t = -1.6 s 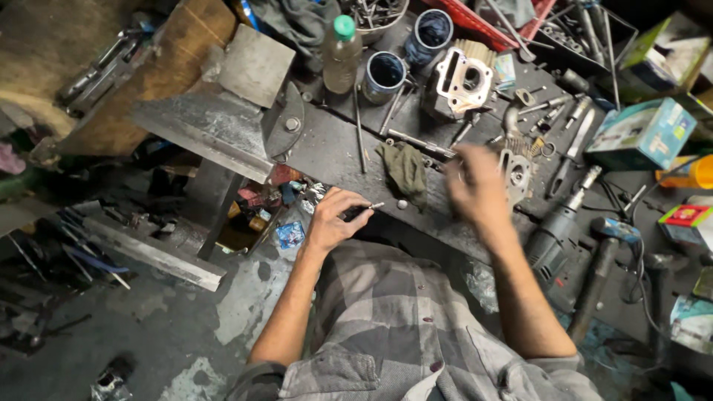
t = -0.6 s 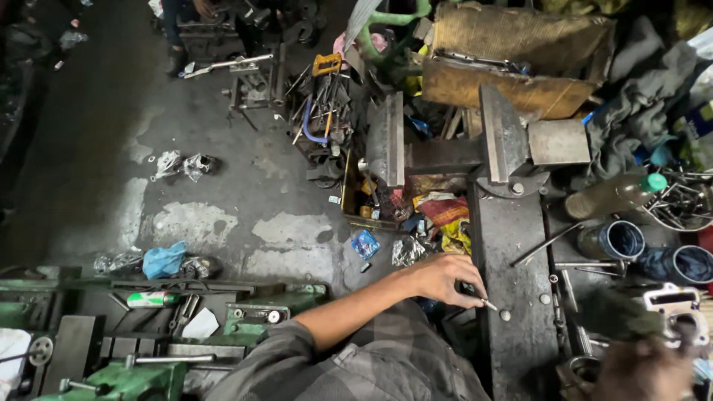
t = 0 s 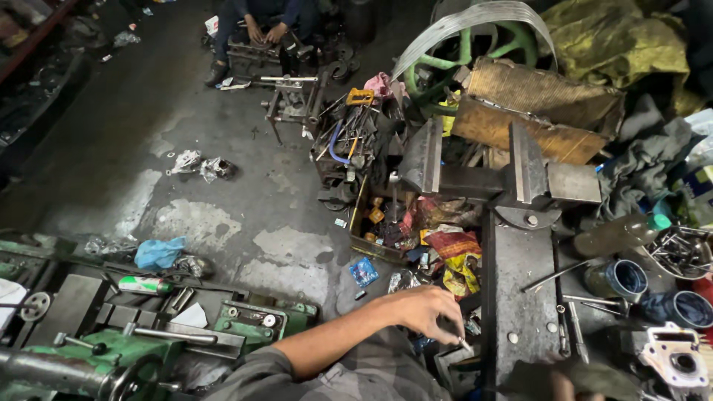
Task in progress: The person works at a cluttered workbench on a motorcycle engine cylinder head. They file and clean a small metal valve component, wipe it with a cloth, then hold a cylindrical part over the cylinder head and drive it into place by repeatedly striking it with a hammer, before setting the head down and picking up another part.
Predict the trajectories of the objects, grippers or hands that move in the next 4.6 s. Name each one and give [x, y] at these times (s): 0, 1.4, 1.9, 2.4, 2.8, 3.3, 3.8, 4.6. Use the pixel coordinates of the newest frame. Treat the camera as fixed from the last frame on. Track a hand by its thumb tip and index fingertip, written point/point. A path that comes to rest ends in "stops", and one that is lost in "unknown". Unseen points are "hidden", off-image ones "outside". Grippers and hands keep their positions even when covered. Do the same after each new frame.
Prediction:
small metal valve guide on a dark pin: [459, 340] [402, 281] [396, 285] [395, 228] [397, 238] [395, 246] [403, 258] [446, 340]
olive green cloth: [590, 381] [429, 302] [429, 290] [473, 278] [455, 289] [411, 253] [423, 273] [466, 352]
left hand: [453, 346]/[460, 338] [400, 285]/[404, 281] [396, 283]/[399, 283] [388, 227]/[393, 224] [389, 241]/[392, 232] [384, 257]/[391, 246] [396, 266]/[405, 256] [440, 356]/[440, 340]
right hand: [562, 351]/[569, 350] [412, 303]/[423, 295] [415, 298]/[413, 291] [447, 276]/[448, 277] [447, 286]/[455, 278] [442, 261]/[411, 247] [416, 279]/[438, 267] [460, 354]/[478, 348]

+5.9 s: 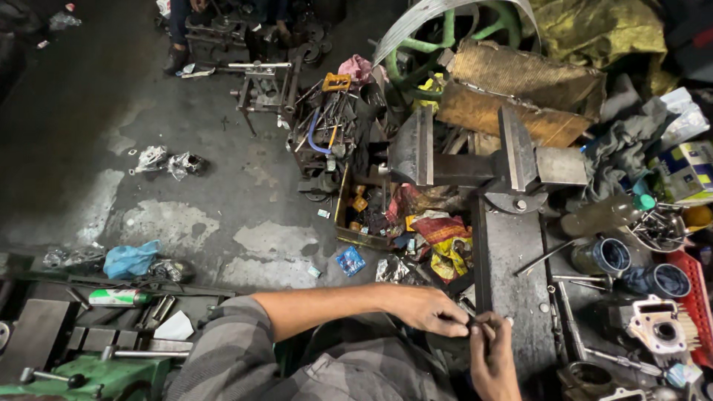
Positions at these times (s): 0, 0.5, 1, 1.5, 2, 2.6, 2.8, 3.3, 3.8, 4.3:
small metal valve guide on a dark pin: [470, 321] [469, 277] [465, 284] [455, 306] [441, 299] [426, 292] [424, 270] [444, 267] [484, 291] [478, 289]
olive green cloth: [481, 332] [538, 350] [515, 346] [482, 339] [460, 327] [472, 309] [562, 270] [542, 238] stops
left hand: [460, 336]/[456, 331] [460, 281]/[457, 280] [459, 286]/[451, 285] [448, 310]/[447, 304] [429, 304]/[424, 298] [415, 293]/[417, 287] [420, 275]/[420, 266] [428, 265]/[442, 256] [475, 287]/[492, 277] [473, 287]/[488, 280]
right hand: [475, 334]/[481, 322] [566, 332]/[568, 320] [508, 338]/[511, 325] [458, 323]/[470, 316] [433, 321]/[438, 313] [468, 298]/[469, 294] [536, 265]/[539, 260] [447, 278]/[453, 268] [477, 301]/[487, 295] [478, 300]/[483, 295]

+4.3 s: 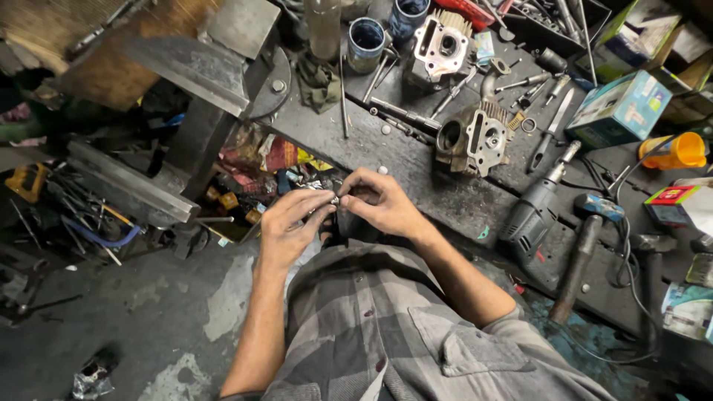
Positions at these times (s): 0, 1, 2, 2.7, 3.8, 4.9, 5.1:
small metal valve guide on a dark pin: [335, 200] [371, 190] [399, 199] [382, 189] [384, 188] [392, 193] [389, 193]
knife-shaped file with dark handle: [551, 129] [551, 129] [557, 120] [451, 179] [399, 191] [416, 190] [401, 191]
left hand: [329, 209]/[328, 193] [365, 199]/[370, 179] [394, 205]/[393, 193] [385, 195]/[379, 186] [389, 191]/[384, 182] [391, 198]/[388, 190] [390, 197]/[388, 190]
right hand: [346, 202]/[345, 193] [376, 198]/[379, 192] [544, 126]/[578, 114] [460, 197]/[451, 196] [408, 203]/[403, 193] [413, 205]/[420, 190] [406, 208]/[412, 194]

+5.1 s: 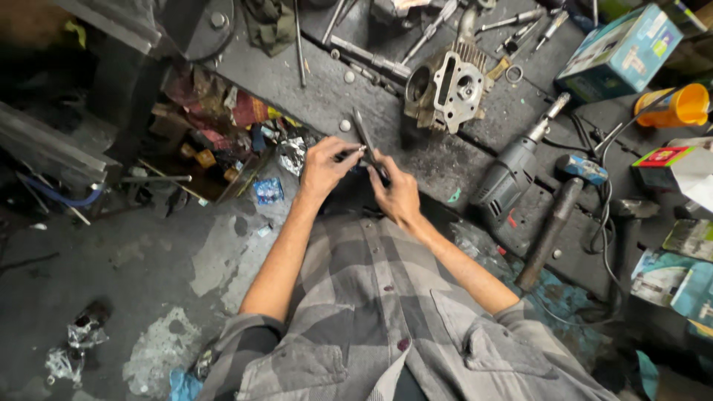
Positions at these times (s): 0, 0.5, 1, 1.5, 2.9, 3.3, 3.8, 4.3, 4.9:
small metal valve guide on a dark pin: [358, 149] [360, 149] [362, 147] [361, 147] [329, 173] [300, 164] [356, 177] [375, 183] [355, 205]
knife-shaped file with dark handle: [369, 147] [384, 144] [393, 138] [397, 144] [359, 117] [317, 36] [319, 50] stops
left hand: [358, 154]/[356, 146] [359, 152]/[356, 145] [360, 152]/[357, 143] [361, 152]/[359, 142] [331, 177]/[327, 170] [306, 170]/[299, 164] [354, 188]/[352, 174] [380, 196]/[372, 185] [357, 226]/[352, 216]
right hand: [376, 166]/[383, 150] [379, 169]/[385, 148] [377, 169]/[383, 150] [384, 164]/[392, 146] [365, 140]/[368, 114] [336, 72]/[337, 38] [366, 164]/[361, 159] [376, 171]/[376, 167] [355, 193]/[343, 184]

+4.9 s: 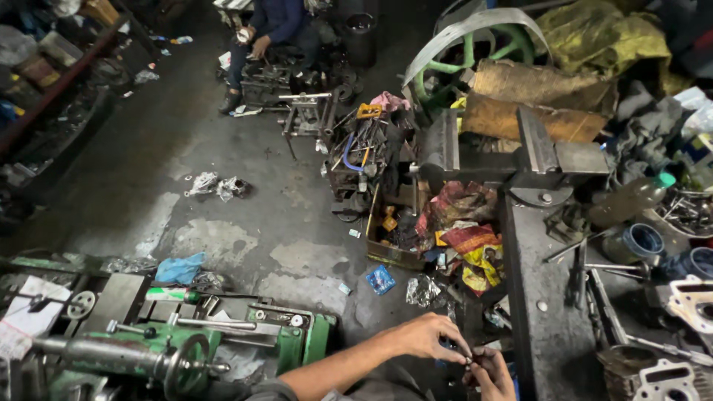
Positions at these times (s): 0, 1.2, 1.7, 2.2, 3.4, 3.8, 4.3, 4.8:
small metal valve guide on a dark pin: [466, 359] outside outside outside outside outside outside outside
grimy cylinder head with intake pipe: [655, 381] [655, 381] [634, 383] [616, 385] outside outside outside outside
left hand: [460, 365]/[464, 356] [548, 326]/[554, 333] [621, 361]/[587, 331] [586, 366]/[577, 318] outside outside outside outside
right hand: [468, 357]/[470, 341] outside outside outside outside outside outside outside

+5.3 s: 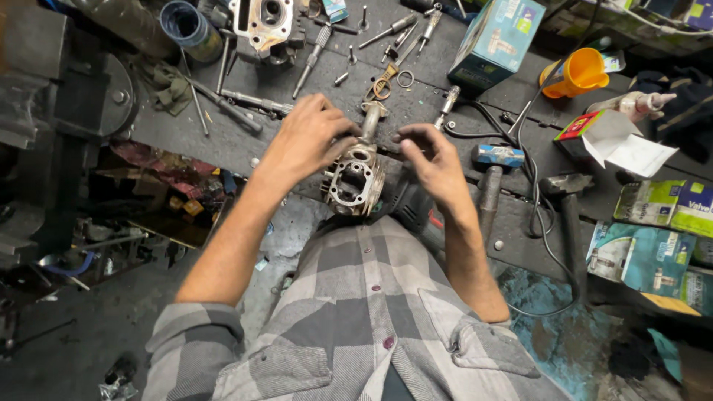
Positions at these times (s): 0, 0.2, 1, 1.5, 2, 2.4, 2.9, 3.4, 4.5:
small metal valve guide on a dark pin: [398, 138] [412, 146] [442, 156] [451, 172] [443, 192] [437, 223] [415, 232] hidden hidden
grimy cylinder head with intake pipe: [353, 183] [353, 183] [356, 185] [356, 182] [360, 180] [365, 175] [369, 173] [363, 185] [361, 186]
left hand: [356, 147]/[357, 134] [351, 154]/[351, 140] [358, 156]/[365, 146] [361, 135]/[365, 128] [348, 182]/[365, 149] [351, 174]/[363, 147] [356, 166]/[356, 144] [350, 183]/[349, 156] [283, 122]/[291, 105]
right hand: [401, 146]/[400, 135] [416, 147]/[410, 142] [450, 156]/[441, 152] [461, 171]/[451, 167] [455, 191]/[446, 188] [447, 224]/[439, 219] [424, 233]/[416, 229] [387, 187]/[399, 172] [440, 174]/[448, 161]

